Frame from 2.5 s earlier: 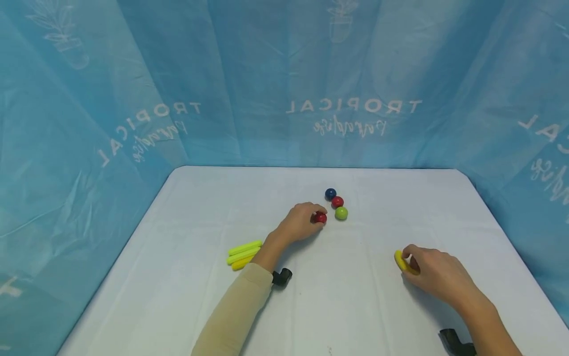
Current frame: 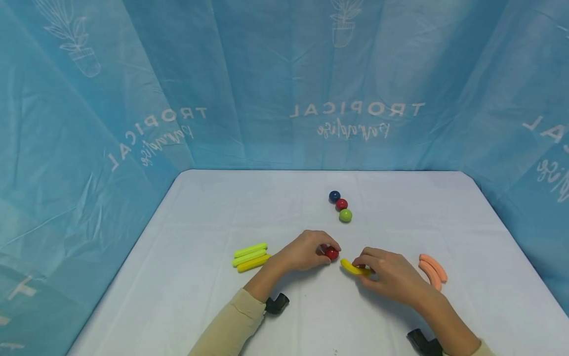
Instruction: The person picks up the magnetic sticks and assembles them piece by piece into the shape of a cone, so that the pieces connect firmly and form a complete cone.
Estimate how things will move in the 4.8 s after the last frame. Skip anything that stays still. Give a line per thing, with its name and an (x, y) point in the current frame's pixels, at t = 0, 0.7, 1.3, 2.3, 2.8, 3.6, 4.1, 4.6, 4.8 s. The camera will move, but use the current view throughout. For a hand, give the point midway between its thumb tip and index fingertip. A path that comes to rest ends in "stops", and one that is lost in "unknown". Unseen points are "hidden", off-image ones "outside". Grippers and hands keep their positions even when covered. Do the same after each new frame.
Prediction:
yellow curved magnetic stick: (354, 270) (349, 270) (347, 271) (340, 275) stops
right hand: (348, 272) (344, 273) (345, 274) (339, 279) (353, 272) (396, 262) (413, 265) (413, 270) (408, 272)

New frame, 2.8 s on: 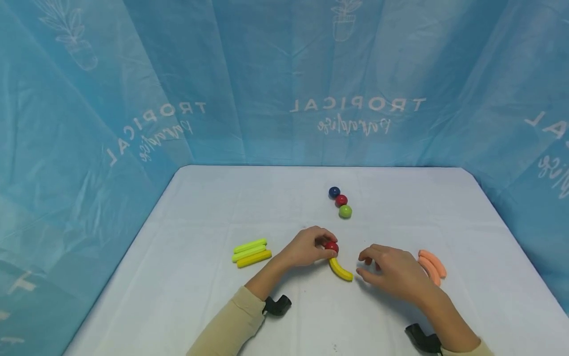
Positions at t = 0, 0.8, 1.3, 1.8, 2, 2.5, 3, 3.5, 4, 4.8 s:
peach curved magnetic stick: (432, 270) (430, 270) (429, 270) (427, 271) (423, 271) (411, 265) (392, 256) (379, 250) (367, 246) (351, 243)
right hand: (352, 269) (395, 258) (413, 261) (412, 267) (408, 268) (396, 263) (378, 256) (365, 250) (355, 246) (341, 244)

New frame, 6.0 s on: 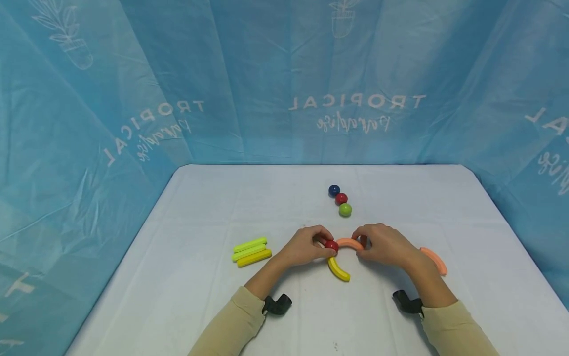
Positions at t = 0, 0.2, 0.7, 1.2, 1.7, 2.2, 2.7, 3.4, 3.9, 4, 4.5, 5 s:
red magnetic ball: (332, 246) (332, 246) (327, 249) (321, 262) stops
peach curved magnetic stick: (350, 243) (350, 241) (343, 239) (332, 242) stops
green magnetic ball: (345, 210) (345, 210) (345, 210) (345, 210) (345, 210) (345, 210) (345, 210) (349, 216) (348, 222) (349, 224) (350, 235) (348, 237)
right hand: (348, 246) (348, 245) (343, 241) (332, 242) (339, 232) (346, 212) (339, 210) (342, 216) (342, 223) (342, 225) (344, 237) (342, 238)

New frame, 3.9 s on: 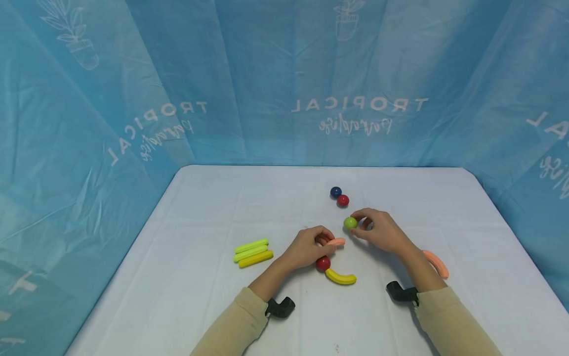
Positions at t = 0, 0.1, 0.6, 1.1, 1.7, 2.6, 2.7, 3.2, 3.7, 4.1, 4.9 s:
green magnetic ball: (350, 223) (351, 226) (352, 237) (350, 238) (349, 239) (348, 232) stops
left hand: (329, 243) (329, 243) (328, 242) (328, 242) (328, 242) (337, 259) (337, 261) (331, 268) stops
right hand: (344, 225) (344, 227) (346, 239) (344, 240) (342, 240) (341, 235) (341, 234) (340, 233) (340, 226) (342, 208) (337, 202)

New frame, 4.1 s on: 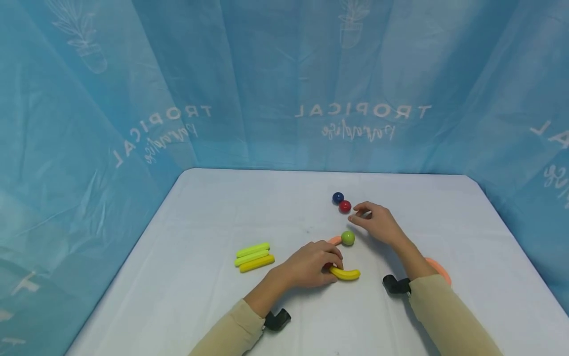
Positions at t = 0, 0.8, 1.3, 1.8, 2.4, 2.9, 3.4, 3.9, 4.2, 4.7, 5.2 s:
red magnetic ball: (345, 207) (346, 206) (352, 213) (354, 220) (359, 236) (362, 254) (362, 261) (363, 263) (362, 263) (360, 265) (360, 268)
left hand: (332, 274) (332, 274) (332, 274) (333, 274) (332, 272) (332, 271) (332, 271) (331, 271) (335, 271) (327, 245) (328, 248)
right hand: (345, 213) (339, 206) (344, 212) (346, 220) (351, 236) (354, 254) (354, 262) (354, 265) (354, 265) (354, 264) (380, 251)

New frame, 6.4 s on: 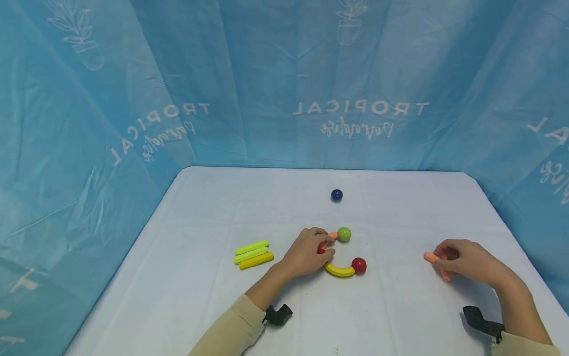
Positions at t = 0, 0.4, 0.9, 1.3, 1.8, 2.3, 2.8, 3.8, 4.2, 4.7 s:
peach curved magnetic stick: (440, 264) (422, 252) (401, 246) (386, 244) (372, 240) (366, 240) (365, 242) (360, 243) (358, 245) (359, 248)
left hand: (327, 246) (327, 246) (328, 246) (328, 246) (328, 246) (328, 246) (331, 272) unknown
right hand: (423, 257) (406, 246) (386, 242) (371, 241) (357, 239) (353, 238) (353, 241) (347, 241) stops

